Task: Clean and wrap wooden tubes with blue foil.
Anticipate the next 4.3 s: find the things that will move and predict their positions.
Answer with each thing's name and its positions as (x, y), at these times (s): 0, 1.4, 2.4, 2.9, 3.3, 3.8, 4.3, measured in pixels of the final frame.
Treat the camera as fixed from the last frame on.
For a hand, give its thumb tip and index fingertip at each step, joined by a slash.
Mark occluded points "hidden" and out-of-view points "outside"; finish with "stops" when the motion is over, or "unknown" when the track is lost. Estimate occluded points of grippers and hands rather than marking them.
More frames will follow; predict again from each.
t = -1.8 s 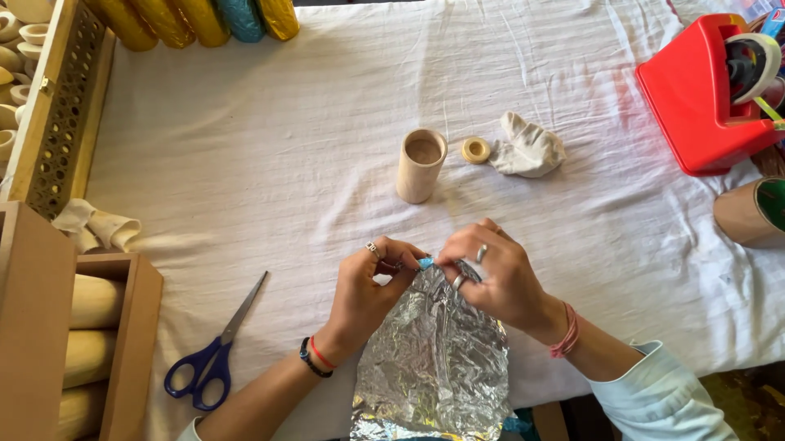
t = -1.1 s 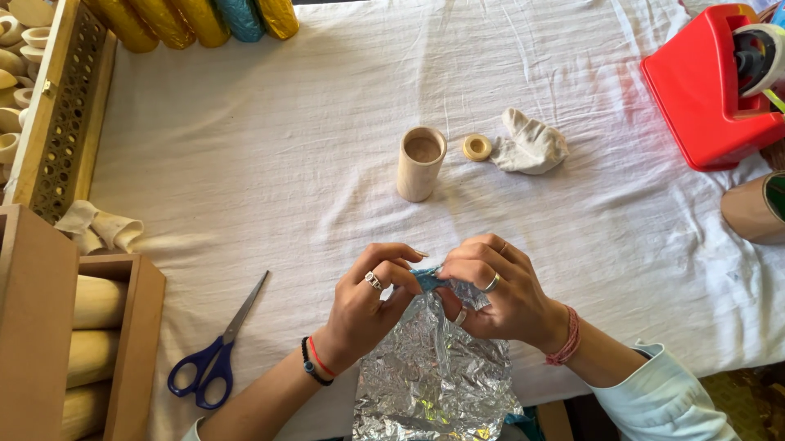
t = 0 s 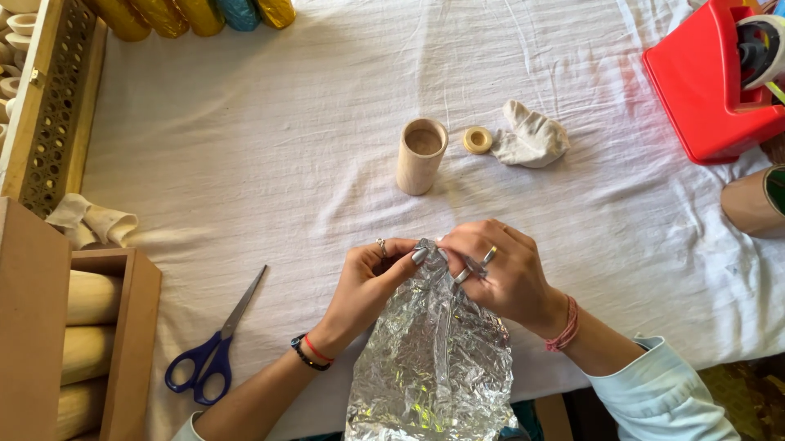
left hand: (416, 258)/(428, 252) (421, 267)/(432, 260) (424, 271)/(433, 261) (421, 266)/(430, 255) (406, 250)/(415, 243) (414, 254)/(419, 232) (416, 259)/(426, 256)
right hand: (448, 253)/(446, 240) (451, 255)/(453, 247) (444, 255)/(447, 246) (462, 245)/(459, 235) (459, 256)/(448, 236) (455, 255)/(447, 247) (452, 252)/(445, 241)

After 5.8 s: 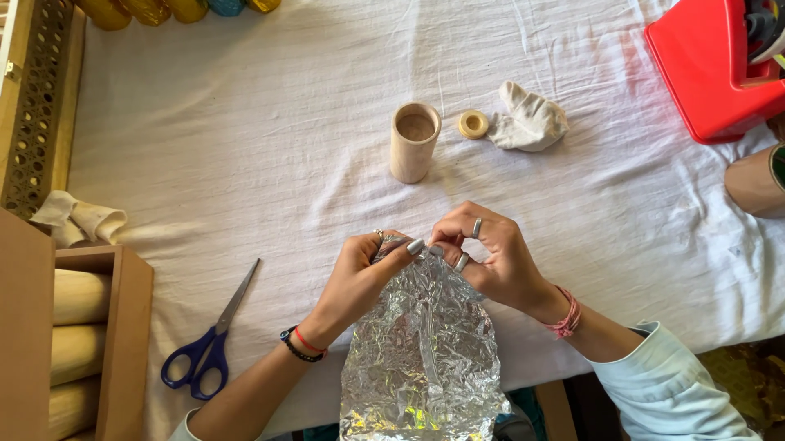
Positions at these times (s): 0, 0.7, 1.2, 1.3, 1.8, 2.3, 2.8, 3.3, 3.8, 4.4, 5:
blue and silver foil sheet: (421, 348) (412, 353) (394, 355) (397, 352) (410, 329) (414, 333) (416, 330) (416, 329) (412, 320) (416, 326) (435, 350)
left hand: (414, 249)/(418, 261) (411, 250)/(414, 265) (411, 246)/(414, 262) (401, 240)/(408, 253) (384, 228)/(394, 239) (384, 230)/(395, 237) (383, 228)/(393, 234) (384, 231)/(396, 231) (375, 227)/(380, 215) (392, 236)/(388, 218) (429, 265)/(423, 260)
right hand: (435, 249)/(434, 241) (441, 260)/(435, 254) (443, 263)/(436, 259) (446, 266)/(443, 263) (718, 214)/(722, 218) (698, 207)/(689, 194) (481, 224)/(468, 233) (452, 252)/(455, 245) (475, 236)/(463, 227) (458, 233)/(450, 235) (453, 244)/(442, 237)

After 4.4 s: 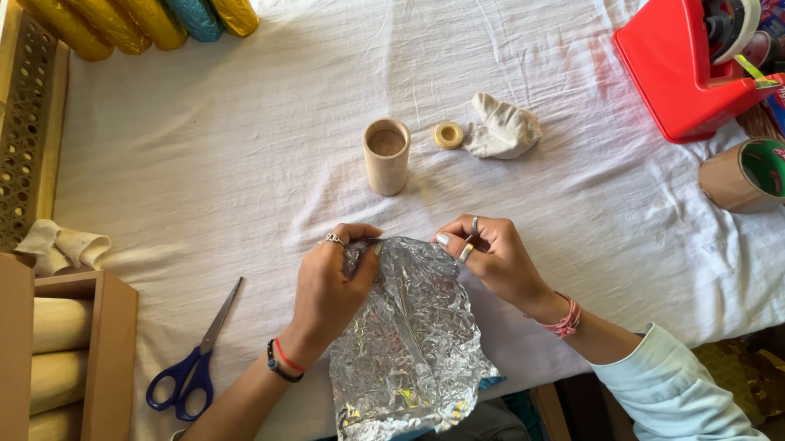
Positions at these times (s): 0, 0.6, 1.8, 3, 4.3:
blue and silver foil sheet: (405, 338) (423, 362) (444, 375) (430, 336) (391, 278)
left hand: (378, 250)/(374, 232) (415, 277)/(408, 272) (418, 295)/(419, 295) (378, 251)/(372, 246) (317, 211)/(283, 188)
right hand: (444, 243)/(437, 246) (438, 255)/(428, 248) (504, 205)/(502, 202) (571, 203)/(557, 192) (449, 231)/(442, 211)

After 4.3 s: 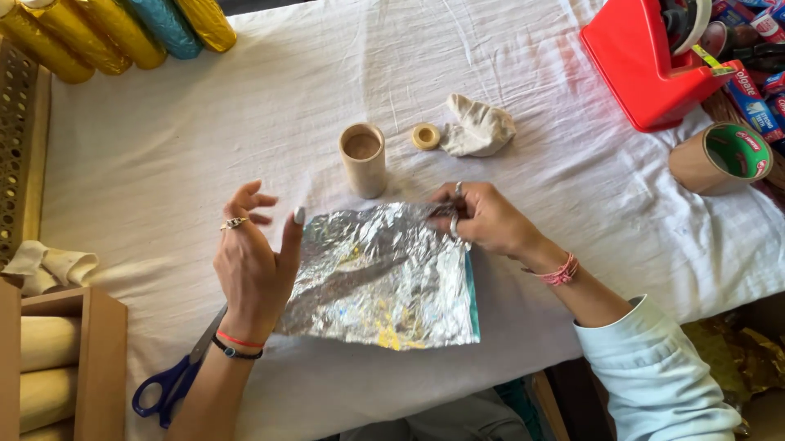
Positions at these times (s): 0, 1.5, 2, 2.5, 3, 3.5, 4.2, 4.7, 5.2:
blue and silver foil sheet: (380, 277) (384, 298) (396, 302) (402, 319) (397, 316) (394, 305) (379, 276) (379, 264) (379, 264)
hollow wooden tube: (364, 160) (364, 160) (364, 160) (364, 160) (364, 160) (364, 160) (432, 114) (378, 194) (368, 223)
left hand: (301, 214)/(266, 194) (341, 245)/(333, 234) (432, 322)/(404, 264) (429, 351)/(365, 274) (405, 394)/(327, 298) (433, 312)/(413, 229) (428, 289)/(388, 213) (355, 230)/(308, 184) (364, 250)/(352, 195)
right hand: (435, 228)/(427, 209) (441, 215)/(443, 218) (448, 219)/(465, 203) (387, 296)/(364, 232) (409, 264)/(398, 199) (433, 226)/(428, 170) (424, 144)/(430, 93) (403, 217)/(389, 169) (401, 245)/(387, 197)

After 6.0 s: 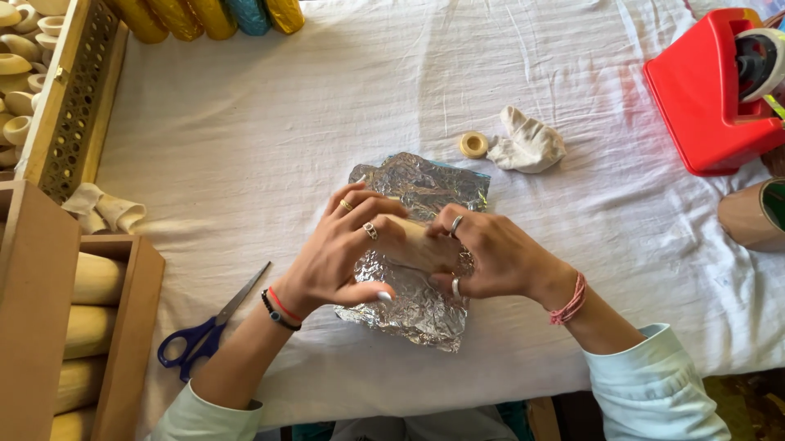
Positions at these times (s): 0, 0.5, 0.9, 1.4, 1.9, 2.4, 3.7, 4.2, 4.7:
blue and silver foil sheet: (412, 251) (412, 251) (416, 247) (420, 247) (415, 221) (410, 217) stops
hollow wooden tube: (415, 244) (410, 276) (410, 289) (411, 273) hidden hidden hidden hidden hidden
left hand: (397, 298)/(400, 239) (371, 345)/(376, 314) (385, 320)/(380, 309) (394, 290)/(399, 251) (397, 254)/(401, 239) (392, 234)/(399, 219) (401, 283)/(415, 231) (406, 272)/(412, 221) (418, 279)/(403, 210)
right hand: (435, 282)/(434, 234) (433, 315)/(430, 267) (436, 325)/(432, 277) (446, 285)/(427, 261) (430, 260)/(426, 241) (439, 241)/(432, 227) (426, 284)/(421, 231) (429, 277)/(423, 224) (427, 276)/(423, 227)

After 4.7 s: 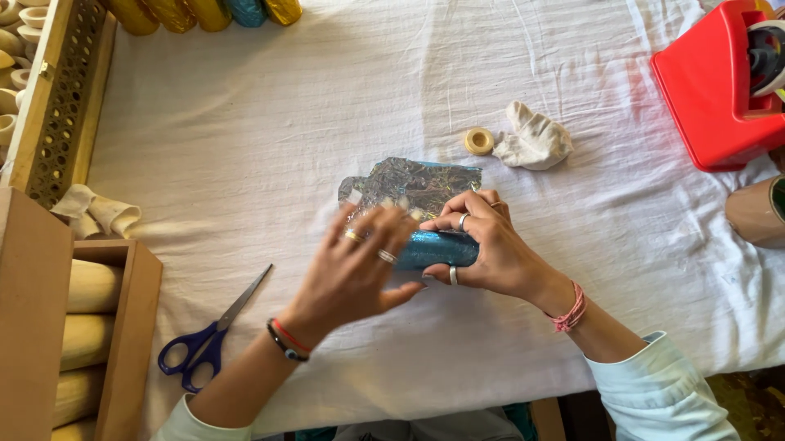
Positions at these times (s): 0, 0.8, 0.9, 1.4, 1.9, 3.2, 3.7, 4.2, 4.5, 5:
blue and silver foil sheet: (415, 218) (414, 220) (414, 221) (420, 223) (417, 224) (417, 229) (415, 232) (411, 243) stops
left hand: (422, 283)/(406, 213) (413, 275)/(415, 228) (412, 276)/(416, 228) (408, 276)/(408, 226) (410, 271)/(404, 229) (408, 271)/(416, 232) (408, 272)/(409, 229) (413, 264)/(398, 243) (417, 271)/(398, 245) (396, 256)/(402, 249)
right hand: (431, 278)/(426, 229) (449, 241)/(444, 201) (450, 209)/(449, 163) (446, 190)/(438, 180) (449, 195)/(441, 193) (440, 215)/(438, 203) (453, 215)/(437, 201) (452, 250)/(435, 238) (438, 281)/(433, 253) (450, 273)/(437, 242)

